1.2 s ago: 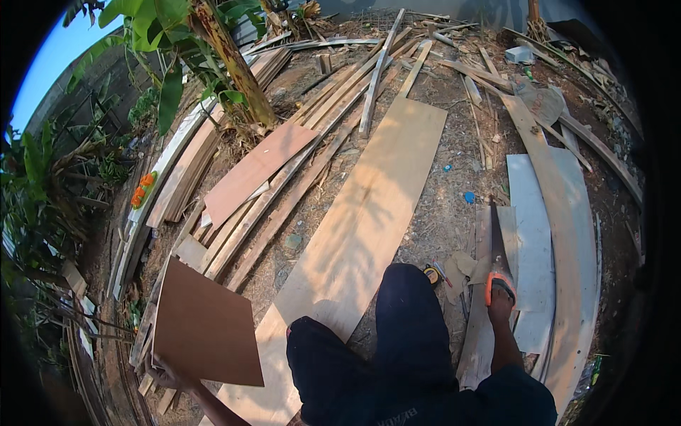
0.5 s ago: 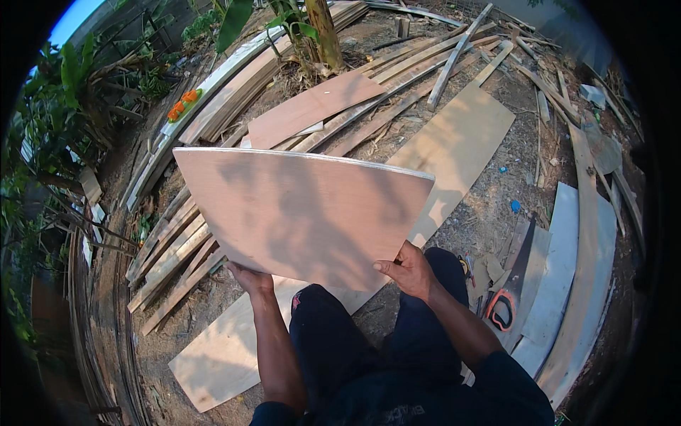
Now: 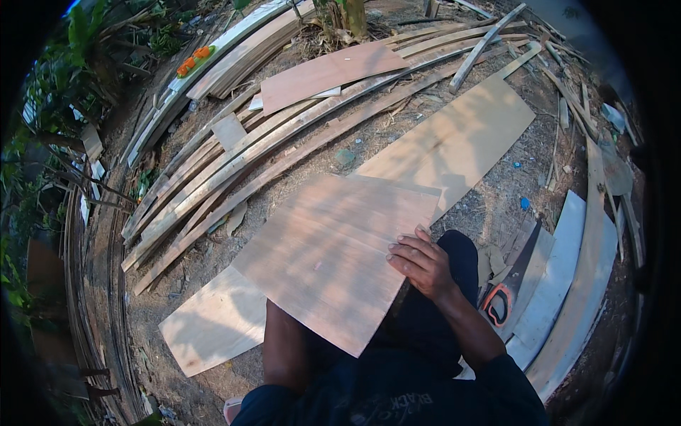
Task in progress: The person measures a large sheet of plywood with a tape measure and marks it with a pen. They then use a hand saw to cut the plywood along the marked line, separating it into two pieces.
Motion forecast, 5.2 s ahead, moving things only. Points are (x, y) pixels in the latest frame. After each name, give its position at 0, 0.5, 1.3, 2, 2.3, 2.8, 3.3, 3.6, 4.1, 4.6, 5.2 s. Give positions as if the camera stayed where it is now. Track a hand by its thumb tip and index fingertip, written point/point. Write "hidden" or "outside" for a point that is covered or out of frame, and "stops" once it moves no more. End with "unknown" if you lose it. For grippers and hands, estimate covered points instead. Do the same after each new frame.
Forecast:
small reddish-brown plywood piece: (335, 256) (291, 185) (332, 219) (354, 256) (431, 274) (573, 259) (583, 212) (574, 138) (537, 72) (523, 82) (523, 82)
left hand: (266, 230)/(262, 216) (237, 209)/(235, 203) (294, 238)/(286, 235) (242, 301)/(251, 307) (365, 294)/(336, 307) unknown
right hand: (397, 264)/(391, 259) (443, 200)/(450, 176) (427, 305)/(449, 272) (412, 386)/(405, 363) (513, 349)/(505, 333) (629, 274)/(619, 276) (627, 202)/(621, 203) (611, 115)/(606, 121) (585, 95)/(585, 98) (582, 110)/(577, 111) unknown

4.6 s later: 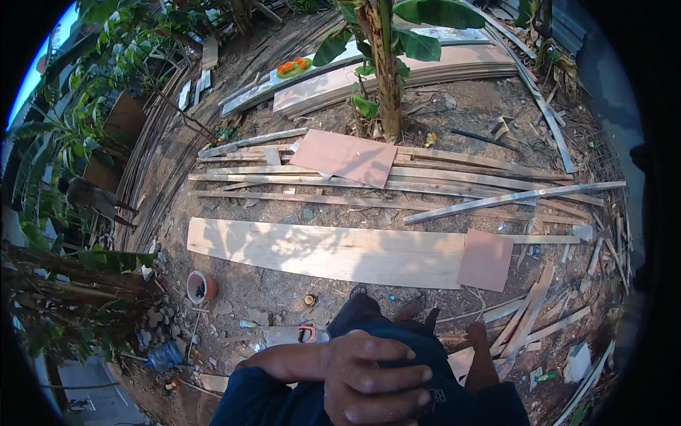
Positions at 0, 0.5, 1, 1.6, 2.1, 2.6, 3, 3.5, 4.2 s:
left hand: (413, 407)/(416, 414) (305, 327)/(304, 324) (281, 376)/(285, 375) (318, 373)/(325, 373) (222, 348)/(226, 349) (236, 350)/(241, 350) (105, 316)/(106, 303) (75, 304)/(74, 292) (77, 306)/(75, 295)
right hand: (465, 328)/(468, 324) (406, 244)/(403, 230) unknown

